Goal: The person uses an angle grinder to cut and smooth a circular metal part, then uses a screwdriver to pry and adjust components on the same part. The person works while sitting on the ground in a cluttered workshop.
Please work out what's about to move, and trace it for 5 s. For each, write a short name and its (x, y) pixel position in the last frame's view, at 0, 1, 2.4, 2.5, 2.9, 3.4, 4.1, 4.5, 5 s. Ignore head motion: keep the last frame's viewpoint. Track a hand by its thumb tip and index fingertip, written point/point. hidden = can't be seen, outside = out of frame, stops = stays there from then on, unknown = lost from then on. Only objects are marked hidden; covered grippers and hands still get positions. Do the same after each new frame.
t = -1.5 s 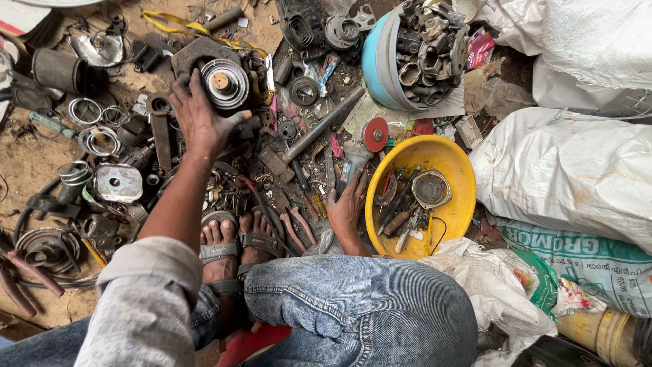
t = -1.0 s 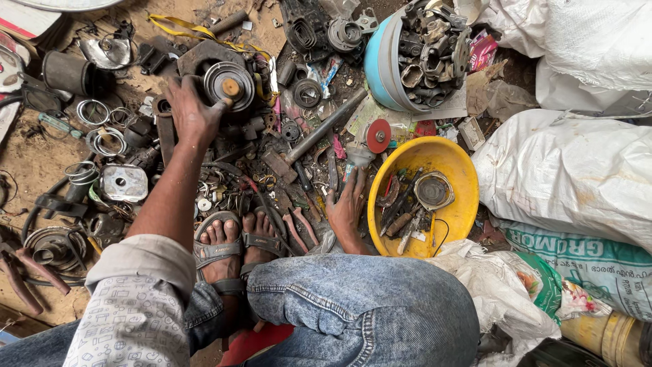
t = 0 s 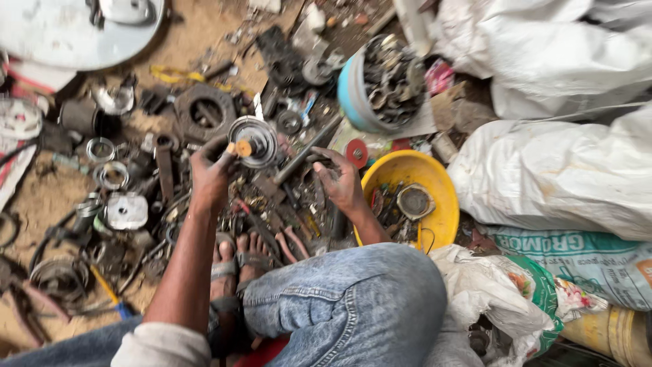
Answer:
round metal pulley part with hub: (252, 142) (360, 206) (206, 292) (197, 294) (180, 315) (186, 317) (184, 359) (189, 359) (170, 353)
small screwdriver: hidden hidden hidden hidden hidden (388, 220) (255, 353) (252, 355) (243, 350)
small orange cap: (242, 149) (360, 208) (193, 313) (192, 313) (178, 333) (204, 314) (217, 357) (222, 366) (218, 341)
left hand: (233, 147)/(235, 137) (364, 220)/(341, 174) (196, 314)/(188, 268) (183, 315)/(178, 271) (76, 332)/(182, 272) (121, 320)/(186, 270) outside/(158, 274) outside/(194, 276) outside/(148, 281)
right hand: (316, 166)/(315, 150) (412, 207)/(393, 199) (280, 247)/(281, 233) (287, 247)/(287, 233) (312, 244)/(308, 231) (366, 223)/(354, 212) (289, 364)/(239, 359) (288, 362)/(245, 356) outside/(236, 342)

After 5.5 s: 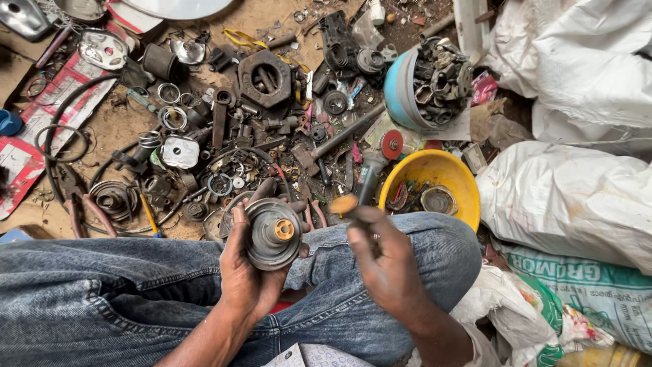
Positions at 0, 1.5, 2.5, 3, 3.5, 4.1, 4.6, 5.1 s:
round metal pulley part with hub: (272, 233) (285, 241) (271, 228) (264, 230) (264, 231) (265, 227) (265, 231) (263, 226)
small screwdriver: (365, 224) (324, 253) (318, 244) (307, 240) (305, 237) (306, 236) (307, 243) (311, 243)
left hand: (231, 207)/(269, 180) (261, 209)/(300, 199) (276, 225)/(274, 191) (263, 228)/(252, 195) (263, 226)/(241, 194) (274, 230)/(259, 198) (270, 232)/(258, 194) (264, 228)/(240, 195)
right hand: (353, 232)/(354, 209) (333, 263)/(322, 246) (332, 262)/(315, 241) (325, 258)/(310, 241) (317, 251)/(304, 229) (320, 247)/(308, 235) (322, 257)/(313, 243) (303, 244)/(303, 235)

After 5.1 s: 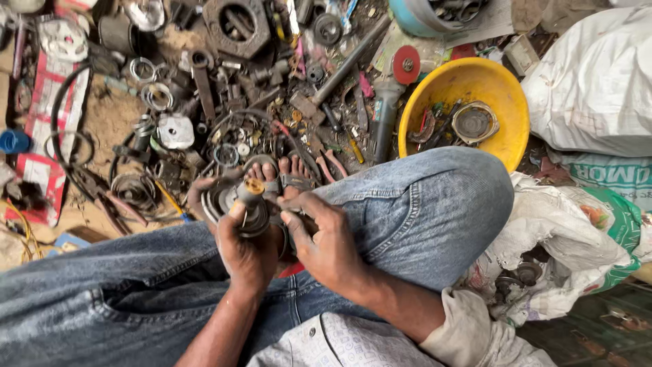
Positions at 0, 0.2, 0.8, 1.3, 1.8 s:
round metal pulley part with hub: (238, 204) (238, 205) (239, 204) (231, 209) (233, 230)
small screwdriver: (293, 211) (294, 211) (293, 219) (292, 214) (349, 190)
left hand: (238, 207)/(210, 178) (235, 209)/(209, 177) (248, 215)/(233, 176) (233, 211)/(207, 183) (199, 235)/(223, 199)
right hand: (285, 214)/(284, 205) (284, 215)/(283, 208) (300, 221)/(290, 212) (282, 212)/(283, 206) (327, 189)/(323, 177)

